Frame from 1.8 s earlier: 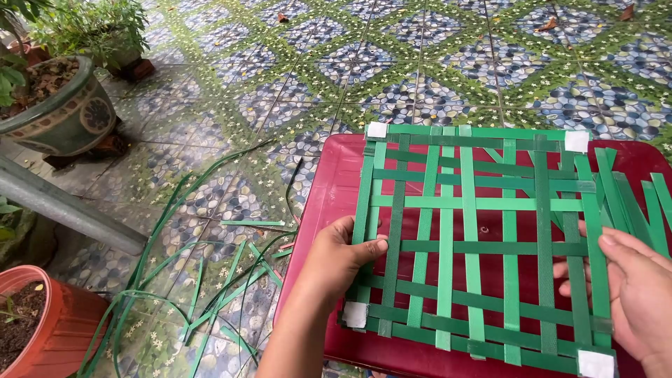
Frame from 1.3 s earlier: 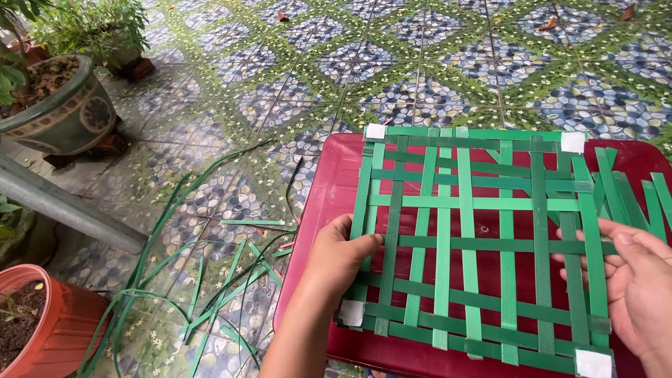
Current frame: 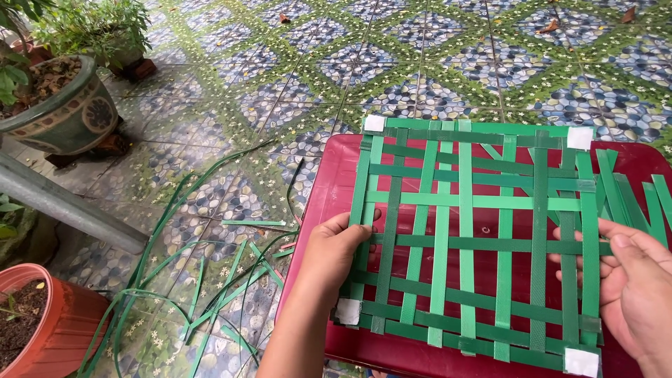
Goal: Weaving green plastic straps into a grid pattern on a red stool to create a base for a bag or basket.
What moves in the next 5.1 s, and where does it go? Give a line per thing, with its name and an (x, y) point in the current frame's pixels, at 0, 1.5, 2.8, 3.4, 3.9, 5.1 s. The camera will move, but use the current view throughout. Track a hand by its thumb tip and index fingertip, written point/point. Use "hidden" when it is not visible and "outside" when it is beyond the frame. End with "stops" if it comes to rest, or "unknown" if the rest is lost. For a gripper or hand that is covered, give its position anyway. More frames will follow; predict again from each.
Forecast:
woven green plastic strap grid with white taped corners: (471, 238) (476, 238) (482, 197) (477, 192) (477, 193) (480, 188)
left hand: (367, 230)/(380, 220) (367, 223)/(378, 217) (374, 214)/(373, 196) (375, 235)/(382, 223) (379, 239)/(380, 232) (347, 203)/(362, 213)
right hand: (620, 236)/(593, 226) (592, 250)/(592, 238) (600, 231)/(585, 236) (563, 247)/(576, 271) (566, 248)/(568, 270) (614, 222)/(599, 238)

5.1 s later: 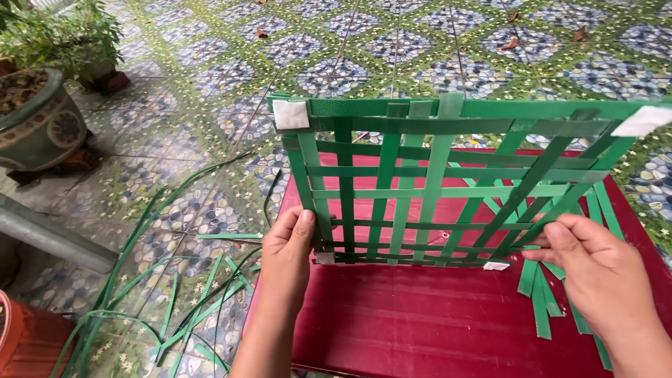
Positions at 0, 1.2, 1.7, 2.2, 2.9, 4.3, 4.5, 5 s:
woven green plastic strap grid with white taped corners: (432, 196) (436, 198) (435, 196) (434, 199) (421, 237) (410, 225) (429, 175) (435, 200)
left hand: (309, 214)/(324, 223) (308, 227)/(333, 220) (315, 236)/(336, 238) (315, 233)/(342, 225) (327, 228)/(342, 220) (294, 215)/(336, 209) (329, 212)/(346, 198) (333, 224)/(336, 205)
right hand: (549, 224)/(539, 239) (526, 232)/(526, 247) (519, 237)/(549, 263) (523, 238)/(519, 241) (530, 243)/(537, 230) (560, 232)/(557, 218) (552, 234)/(562, 220) (520, 245)/(532, 264)

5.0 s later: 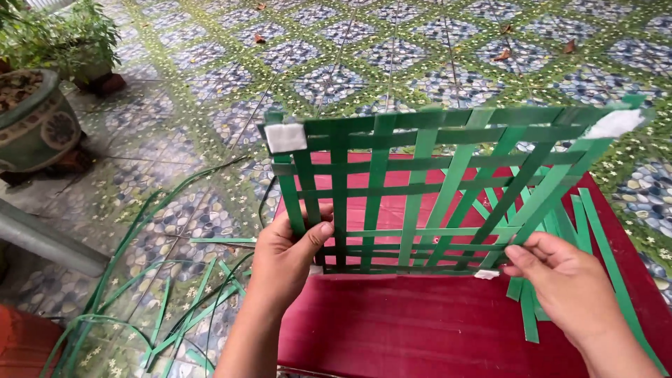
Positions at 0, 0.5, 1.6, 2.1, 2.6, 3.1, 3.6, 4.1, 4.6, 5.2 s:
left hand: (328, 226)/(330, 209) (313, 256)/(301, 258) (316, 259)/(313, 259) (322, 254)/(322, 254) (321, 252)/(316, 256) (321, 252)/(316, 259) (322, 243)/(320, 226) (324, 241)/(328, 230) stops
right hand: (508, 250)/(520, 268) (515, 250)/(520, 263) (509, 263)/(510, 261) (508, 261)/(514, 273) (513, 259)/(511, 271) (514, 260)/(512, 272) (515, 256)/(525, 232) (513, 251)/(523, 263) (514, 252)/(520, 254) (514, 252)/(519, 249)

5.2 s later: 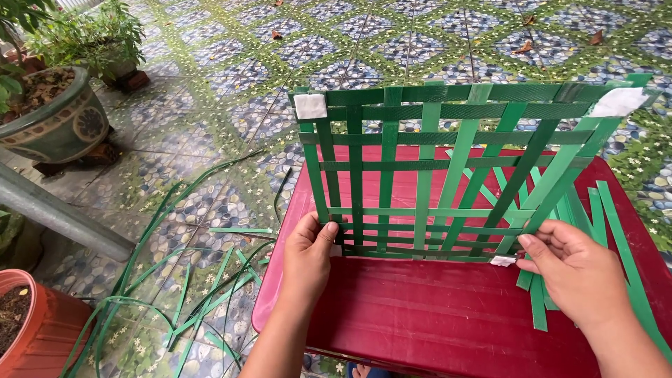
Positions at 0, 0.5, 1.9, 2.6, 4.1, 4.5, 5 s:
woven green plastic strap grid with white taped corners: (437, 186) (436, 183) (407, 188) (439, 215) (432, 201) stops
left hand: (335, 223)/(341, 218) (339, 222)/(343, 209) (362, 261)/(353, 243) (300, 214)/(294, 188) (310, 212)/(323, 215) stops
right hand: (525, 242)/(531, 239) (528, 243)/(531, 234) (504, 242)/(512, 249) (556, 225)/(606, 247) (557, 235)/(559, 226) (553, 235)/(552, 230) (559, 235)/(561, 223)

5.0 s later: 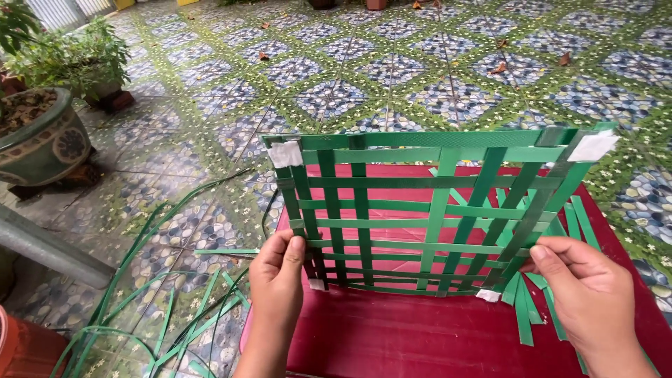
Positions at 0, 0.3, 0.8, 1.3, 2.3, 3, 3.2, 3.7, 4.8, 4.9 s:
left hand: (298, 240)/(309, 242) (292, 227)/(303, 221) (295, 228)/(308, 225) (292, 229)/(307, 226) (296, 237)/(309, 248) (297, 238)/(311, 249) (295, 236)/(314, 242) (282, 209)/(299, 204) (285, 222)/(296, 230) (286, 222)/(298, 230)
right hand: (538, 251)/(539, 239) (554, 236)/(556, 221) (541, 239)/(548, 228) (537, 242)/(545, 228) (538, 240)/(543, 233) (539, 247)/(544, 232) (543, 249)/(546, 231) (565, 224)/(560, 220) (546, 229)/(552, 217) (546, 226)/(545, 218)

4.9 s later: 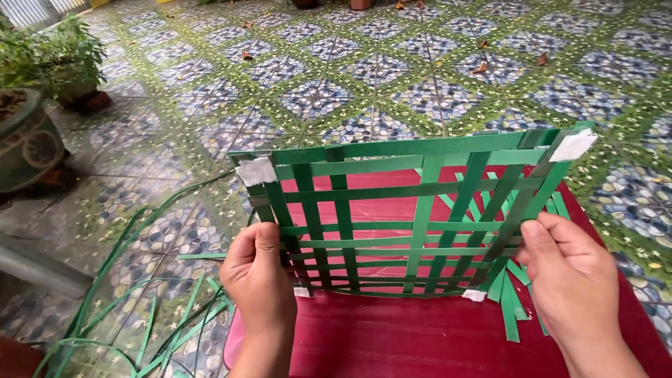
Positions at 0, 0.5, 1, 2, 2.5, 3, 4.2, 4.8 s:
woven green plastic strap grid with white taped corners: (399, 230) (401, 231) (402, 233) (406, 242) (404, 243) (405, 243) (405, 238) (396, 193)
left hand: (267, 226)/(280, 234) (274, 227)/(281, 222) (277, 231)/(284, 230) (257, 204)/(274, 211) (258, 209)/(262, 229) (267, 218)/(286, 218) (271, 226)/(298, 220) (289, 227)/(291, 212)
right hand: (529, 224)/(528, 215) (530, 225)/(529, 217) (535, 224)/(528, 219) (575, 200)/(562, 199) (578, 206)/(577, 207) (562, 203)/(566, 202) (540, 220)/(533, 214) (587, 229)/(559, 204)

